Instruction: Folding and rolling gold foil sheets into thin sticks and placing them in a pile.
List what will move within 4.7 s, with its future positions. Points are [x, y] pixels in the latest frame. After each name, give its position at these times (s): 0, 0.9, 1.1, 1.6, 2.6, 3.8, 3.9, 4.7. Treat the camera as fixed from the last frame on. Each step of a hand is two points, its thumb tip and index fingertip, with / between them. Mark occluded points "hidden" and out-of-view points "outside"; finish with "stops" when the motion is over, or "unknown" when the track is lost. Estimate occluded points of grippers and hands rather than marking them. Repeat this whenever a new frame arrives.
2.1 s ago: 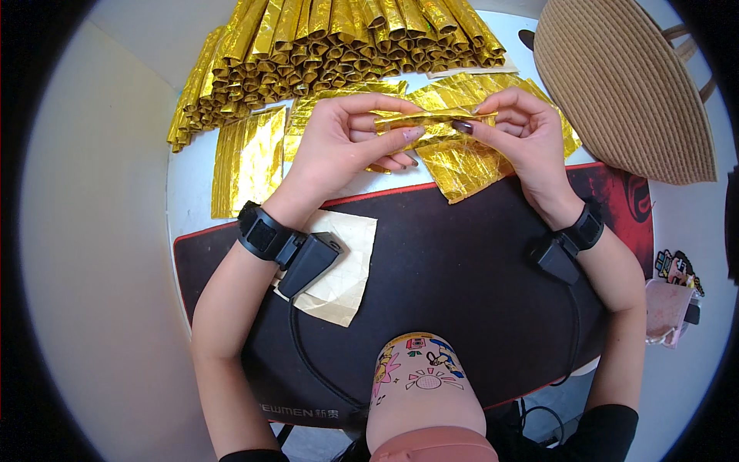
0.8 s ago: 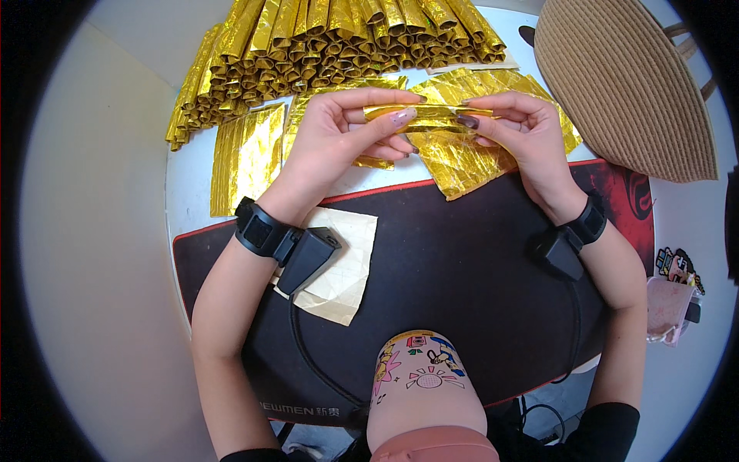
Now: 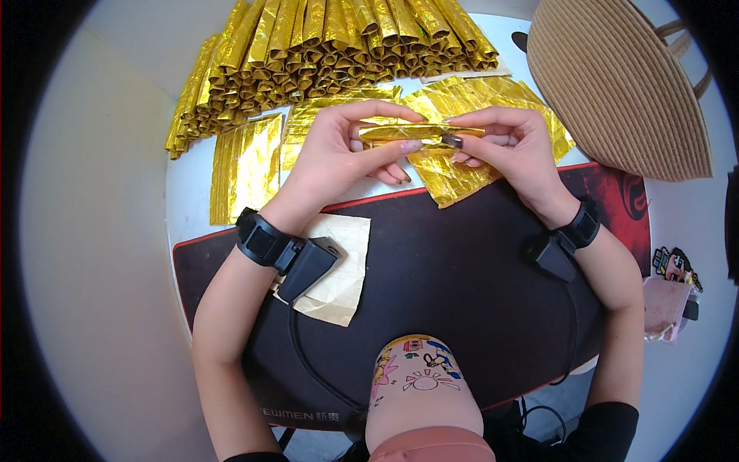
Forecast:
gold foil sheet: [423, 136] [416, 134] [418, 133] [419, 137] [412, 162] [404, 153] [404, 154] [400, 167]
left hand: [411, 149]/[416, 118] [400, 130]/[414, 122] [403, 133]/[414, 120] [405, 147]/[416, 123] [420, 153]/[433, 170] [405, 136]/[423, 133] [405, 137]/[423, 133] [412, 154]/[429, 123]
right hand: [460, 142]/[449, 122] [458, 146]/[446, 125] [457, 147]/[444, 126] [462, 143]/[451, 123] [462, 156]/[463, 140] [467, 141]/[455, 131] stops

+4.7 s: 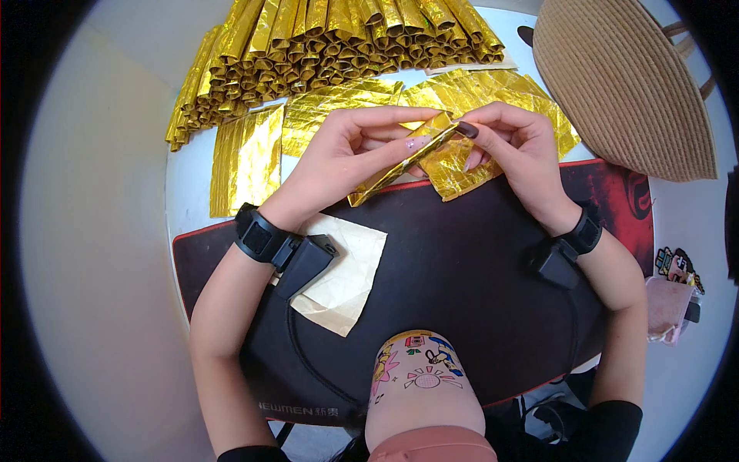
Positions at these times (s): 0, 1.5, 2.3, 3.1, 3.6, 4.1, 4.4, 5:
gold foil sheet: [403, 159] [408, 182] [403, 189] [433, 118] [424, 112] [395, 134] [404, 179] [412, 180]
creased cream paper sheet: [337, 276] [340, 281] [345, 291] [345, 295] [344, 292] [344, 292] [348, 304] [350, 308]
left hand: [415, 146]/[434, 116] [418, 141]/[428, 123] [427, 150]/[433, 134] [421, 143]/[406, 125] [400, 118]/[390, 115] [379, 89]/[370, 57] [436, 137]/[439, 96] [435, 143]/[449, 120]
right hand: [469, 132]/[455, 124] [465, 134]/[450, 128] [457, 144]/[445, 140] [493, 103]/[488, 97] [485, 104]/[481, 93] [451, 173]/[439, 154] [467, 140]/[455, 104] [462, 146]/[447, 115]

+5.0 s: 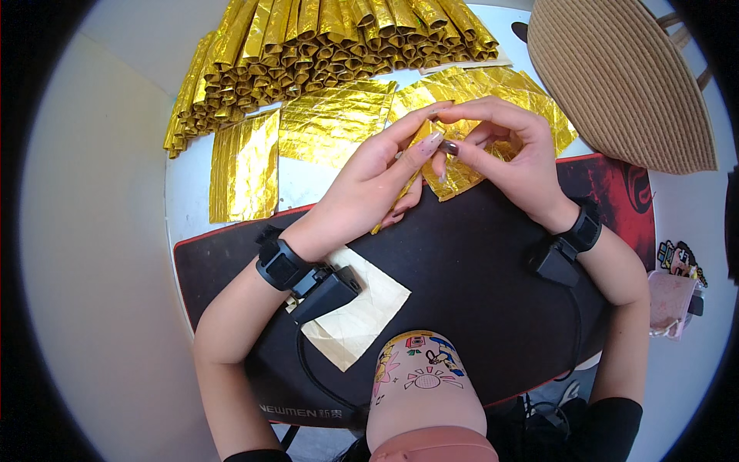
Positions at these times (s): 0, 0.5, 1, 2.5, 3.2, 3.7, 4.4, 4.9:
gold foil sheet: [410, 180] [429, 156] [404, 181] [413, 157] [418, 166] [417, 158] [419, 109] [426, 83]
left hand: [433, 142]/[446, 119] [445, 152]/[454, 132] [426, 132]/[453, 136] [439, 157]/[452, 130] [443, 175]/[454, 134] [444, 170]/[447, 133] [399, 115]/[406, 100] [363, 87]/[358, 81]
right hand: [460, 144]/[444, 114] [463, 143]/[444, 125] [457, 144]/[445, 107] [455, 146]/[458, 126] [450, 155]/[446, 142] [456, 146]/[451, 134] [476, 116]/[477, 107] [487, 104]/[486, 92]

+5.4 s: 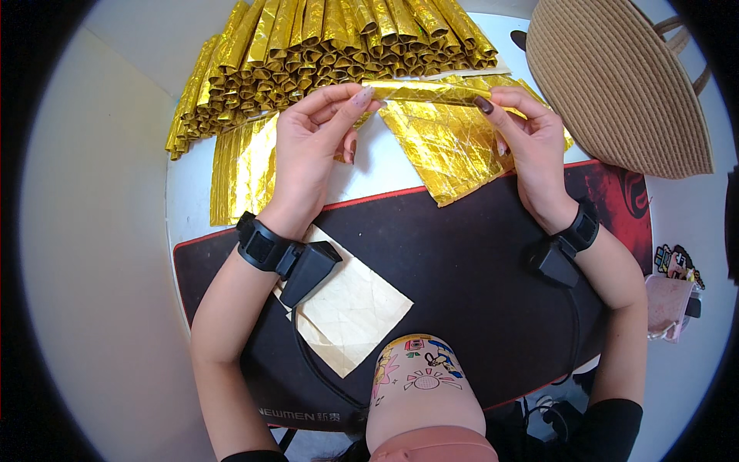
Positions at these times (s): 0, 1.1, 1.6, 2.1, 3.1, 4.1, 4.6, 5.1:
gold foil sheet: [427, 92] [427, 89] outside [345, 7] hidden hidden hidden hidden
left hand: [362, 94]/[367, 93] [364, 92]/[362, 89] [357, 87]/[358, 84] [358, 89]/[360, 87] [304, 74]/[346, 111] [399, 113]/[392, 67] [396, 117]/[396, 97] [400, 123]/[399, 104]
right hand: [485, 108]/[482, 100] [490, 108]/[492, 100] [464, 23]/[468, 10] [369, 26]/[384, 19] [477, 197]/[455, 155] [536, 122]/[525, 87] [514, 122]/[498, 90] [510, 133]/[503, 103]

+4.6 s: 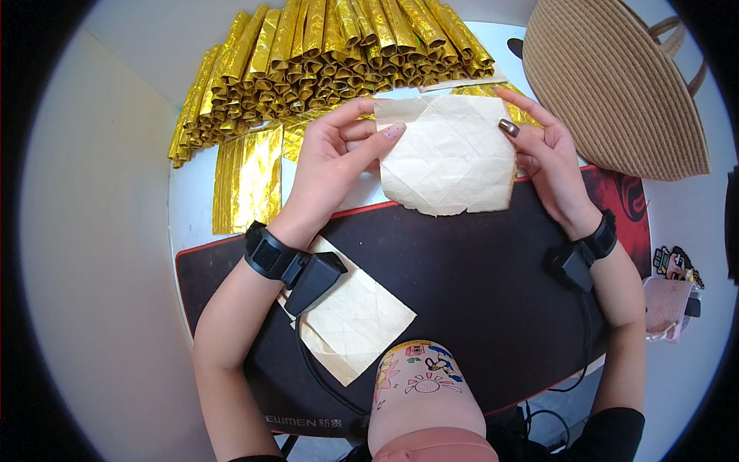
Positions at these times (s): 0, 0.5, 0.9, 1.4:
left hand: [395, 128]/[395, 108] [399, 133]/[398, 115] [399, 135]/[399, 111] [384, 132]/[391, 129]
right hand: [510, 130]/[494, 99] [507, 141]/[499, 111] [505, 139]/[498, 116] [511, 138]/[498, 128]

